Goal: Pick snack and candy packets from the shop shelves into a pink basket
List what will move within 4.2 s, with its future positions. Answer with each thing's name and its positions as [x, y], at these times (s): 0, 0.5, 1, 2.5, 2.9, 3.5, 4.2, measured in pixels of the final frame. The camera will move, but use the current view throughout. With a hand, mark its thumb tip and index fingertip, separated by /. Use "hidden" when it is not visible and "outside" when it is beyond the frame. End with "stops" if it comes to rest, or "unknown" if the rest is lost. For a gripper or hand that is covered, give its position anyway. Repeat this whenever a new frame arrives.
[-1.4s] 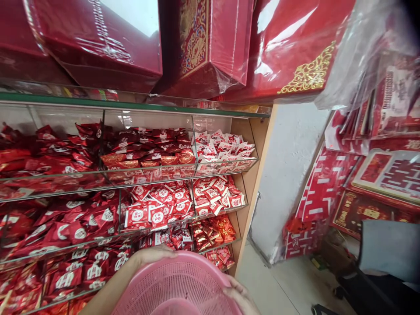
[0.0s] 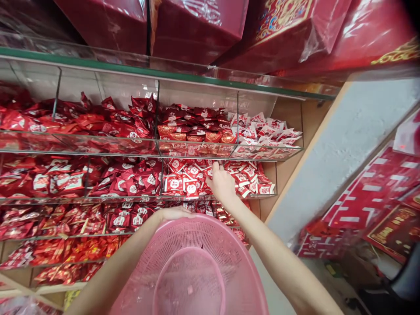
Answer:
pink plastic basket: [190, 276] [193, 276] [187, 272] [189, 264] [190, 267] [191, 273] [190, 277]
red and white candy packet: hidden [190, 237] [187, 250] [190, 248] stops
red and white candy packet: hidden hidden hidden [195, 186] [187, 233] [190, 241] [190, 251]
right hand: [208, 176]/[213, 168] [198, 246]/[196, 235] [194, 258]/[186, 243] [190, 193]/[192, 178] [194, 243]/[188, 228] [193, 260]/[188, 243] [192, 263]/[184, 245]

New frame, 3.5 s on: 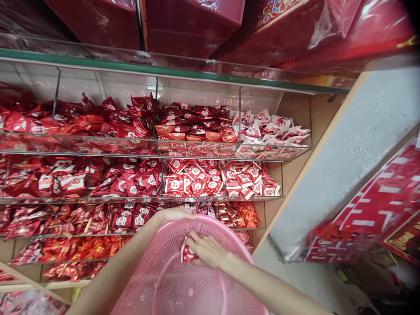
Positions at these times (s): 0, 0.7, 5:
red and white candy packet: [191, 244] [191, 255] [192, 259]
right hand: [194, 264]/[189, 246] [193, 267]/[185, 248] [219, 203]/[211, 197]

